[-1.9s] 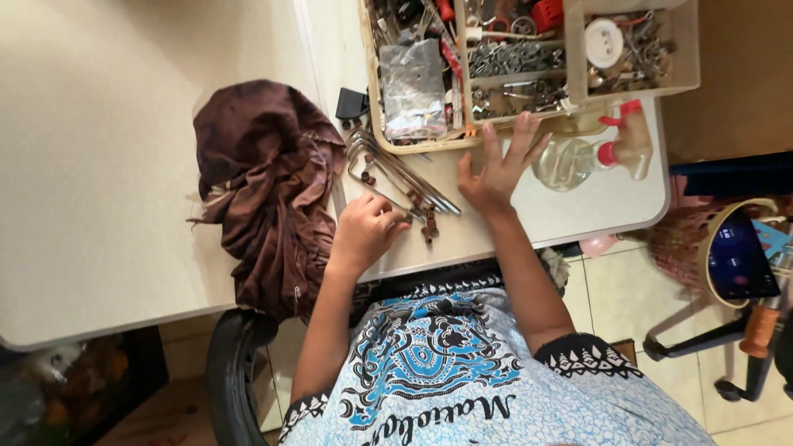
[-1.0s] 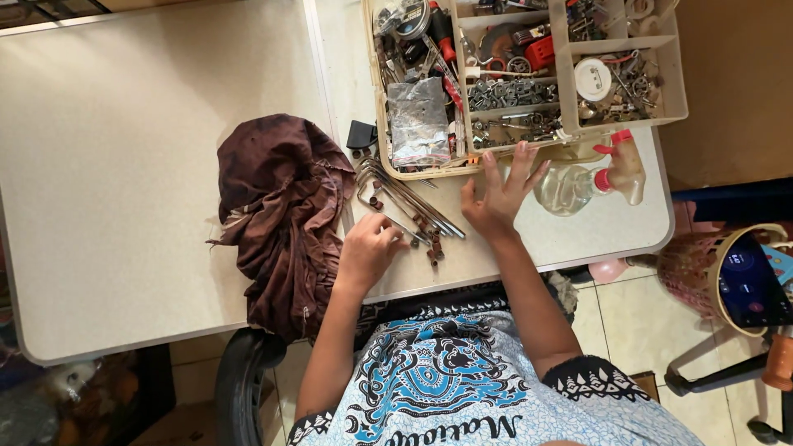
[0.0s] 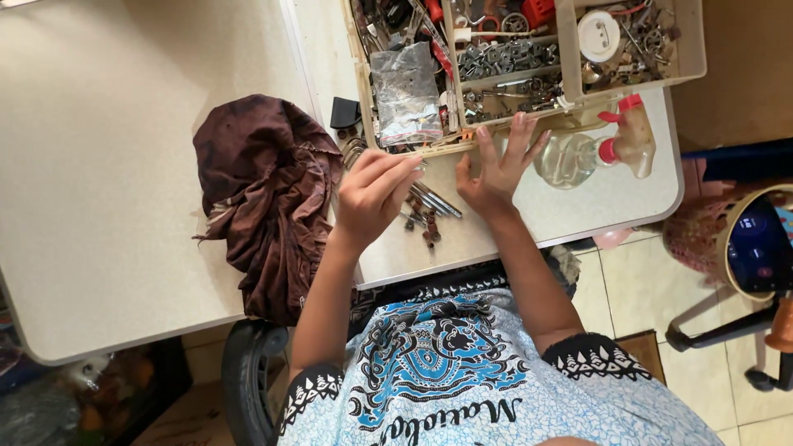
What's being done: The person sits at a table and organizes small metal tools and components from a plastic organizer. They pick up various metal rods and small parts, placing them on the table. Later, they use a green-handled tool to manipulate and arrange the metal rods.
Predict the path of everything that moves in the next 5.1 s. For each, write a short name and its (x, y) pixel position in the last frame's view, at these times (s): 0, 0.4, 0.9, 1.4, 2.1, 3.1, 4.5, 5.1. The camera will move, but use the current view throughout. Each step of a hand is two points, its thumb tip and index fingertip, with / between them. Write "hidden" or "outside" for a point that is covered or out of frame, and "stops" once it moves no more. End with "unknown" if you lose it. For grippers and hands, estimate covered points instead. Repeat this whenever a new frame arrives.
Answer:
small silver metal socket: (420, 166) (443, 99) (439, 98) (445, 106) (470, 112) hidden hidden hidden
left hand: (416, 173)/(415, 160) (438, 105)/(446, 82) (445, 104)/(439, 79) (447, 108)/(438, 103) (463, 113)/(469, 99) (458, 126)/(461, 102) (415, 223)/(409, 218) (405, 217)/(405, 205)

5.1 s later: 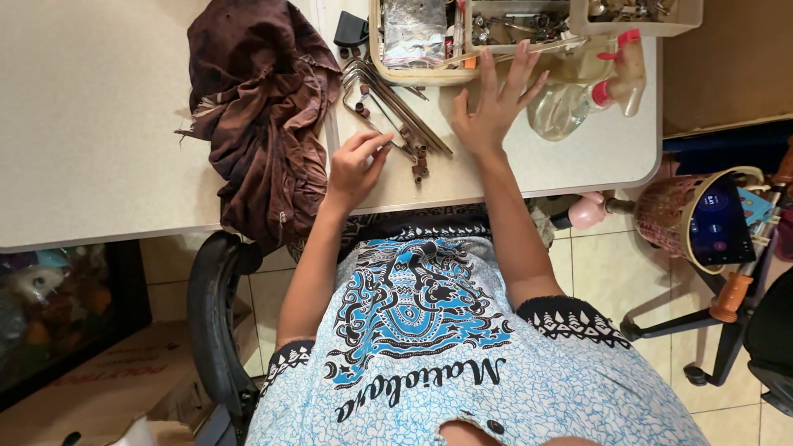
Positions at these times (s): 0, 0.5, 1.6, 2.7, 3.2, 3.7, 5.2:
small dark metal fitting: (392, 141) (394, 149) (388, 141) (440, 62) (491, 14) (487, 5) (485, 21)
left hand: (388, 149)/(390, 134) (393, 153)/(388, 144) (382, 148)/(385, 137) (434, 73)/(437, 48) (483, 22)/outside (481, 15)/outside (471, 19)/(479, 2)
right hand: (467, 89)/(487, 50) (467, 88)/(485, 48) (466, 91)/(481, 55) (461, 93)/(479, 62) (459, 96)/(475, 65) (477, 87)/(507, 57) (490, 33)/outside

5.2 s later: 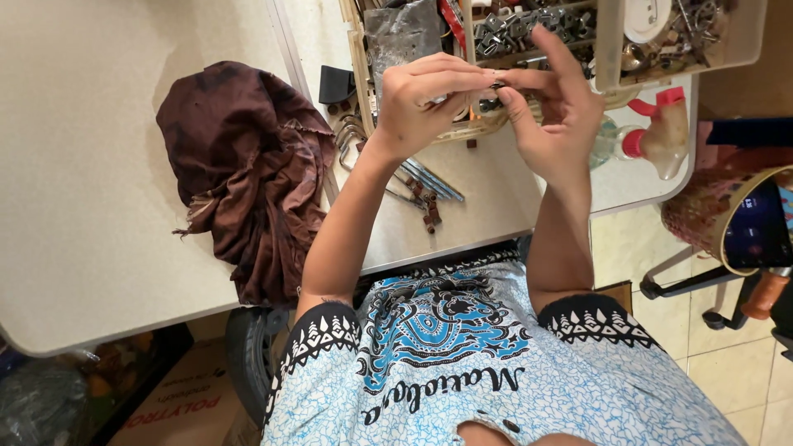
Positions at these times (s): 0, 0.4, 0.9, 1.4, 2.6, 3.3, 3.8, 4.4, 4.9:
small rusty brown socket: hidden hidden hidden hidden hidden hidden hidden (432, 228) (433, 211)
left hand: (481, 85)/(489, 72) (482, 87)/(487, 64) (478, 85)/(485, 69) (484, 84)/(493, 67) (485, 88)/(488, 71) (482, 86)/(487, 64) (414, 134)/(416, 118) (433, 236)/(428, 220) (427, 220)/(425, 213)
right hand: (503, 89)/(539, 39) (502, 91)/(534, 43) (503, 97)/(527, 60) (505, 97)/(526, 71) (517, 91)/(532, 83) (512, 91)/(531, 64) (505, 104)/(506, 84) (490, 88)/(494, 69) (487, 119)/(512, 103)

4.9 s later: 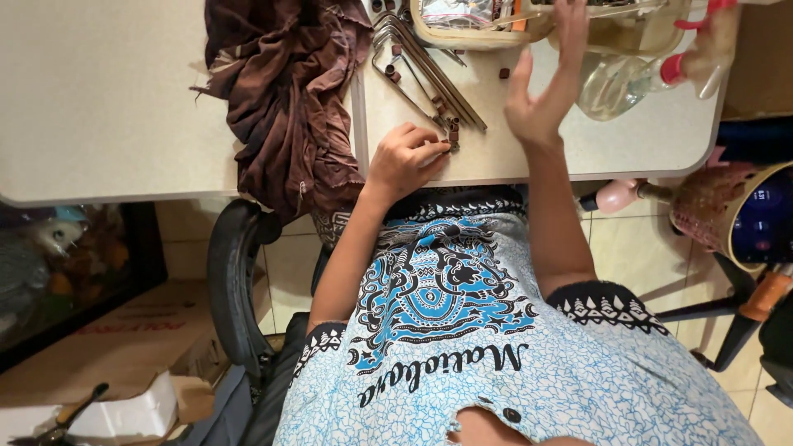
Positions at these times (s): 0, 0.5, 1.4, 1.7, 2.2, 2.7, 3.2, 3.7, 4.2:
small rusty brown socket: (452, 146) (415, 115) hidden hidden hidden hidden hidden hidden hidden
small rusty metal socket: hidden (457, 146) (462, 143) (486, 137) (583, 20) outside hidden hidden hidden
small rusty brown socket: hidden hidden hidden hidden hidden hidden (458, 130) (457, 126) (461, 80)
left hand: (443, 157)/(444, 147) (418, 122)/(419, 102) (421, 100)/(420, 91) (437, 44)/(451, 25) (434, 38)/(448, 26) (428, 38)/(444, 35) (428, 32)/(436, 30) stops
right hand: (528, 54)/(566, 21) (463, 155)/(470, 146) (466, 155)/(470, 146) (489, 138)/(493, 132) (584, 29)/(604, 8) outside (495, 122)/(496, 114) (463, 137)/(466, 128) (466, 93)/(469, 84)

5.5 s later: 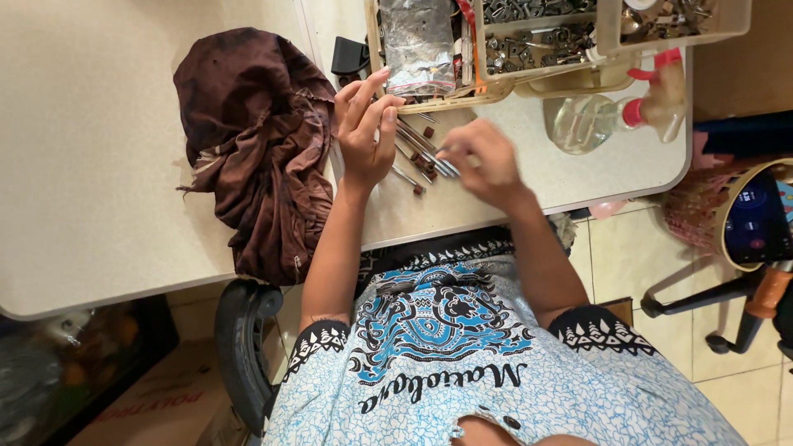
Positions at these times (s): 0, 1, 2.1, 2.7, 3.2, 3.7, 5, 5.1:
plastic compartment organizer box: (548, 20) (548, 20) (548, 20) (548, 20) (548, 20) (548, 20) (555, 4) outside
left hand: (388, 107)/(396, 101) (387, 105)/(399, 97) (385, 96)/(394, 84) (391, 108)/(401, 97) (395, 115)/(401, 103) (394, 115)/(401, 104) (366, 104)/(363, 84) (363, 100)/(356, 78)
right hand: (443, 151)/(448, 146) (523, 69)/(524, 72) (440, 165)/(432, 157) (431, 174)/(420, 168) (422, 179)/(428, 177) (430, 173)/(430, 167) (502, 94)/(513, 79) (489, 104)/(500, 87)

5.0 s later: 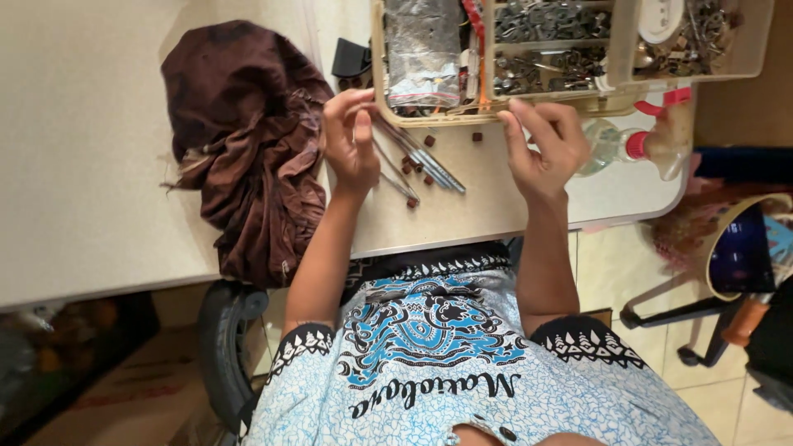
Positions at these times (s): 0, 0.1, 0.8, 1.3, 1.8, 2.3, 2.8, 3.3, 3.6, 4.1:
plastic compartment organizer box: (564, 27) (559, 21) (540, 5) (556, 14) stops
black and green hex key holder: (351, 58) (351, 58) (351, 58) (351, 58) (351, 58) (351, 58) (351, 58) (351, 58) (351, 58) (320, 35)
left hand: (363, 113)/(362, 91) (360, 107)/(355, 84) (369, 119)/(364, 88) (317, 97)/(317, 86) (368, 111)/(367, 81) (375, 102)/(372, 68) (354, 91)/(358, 80) (337, 47)/(327, 28) (329, 76)/(325, 25) (297, 42)/(294, 15)
right hand: (503, 114)/(516, 100) (490, 123)/(503, 108) (491, 112)/(479, 97) (489, 119)/(486, 101) (463, 135)/(469, 117) (433, 140)/(421, 122) (434, 144)/(417, 127) (434, 136)/(426, 120) (434, 137)/(427, 124) (451, 130)/(443, 122)

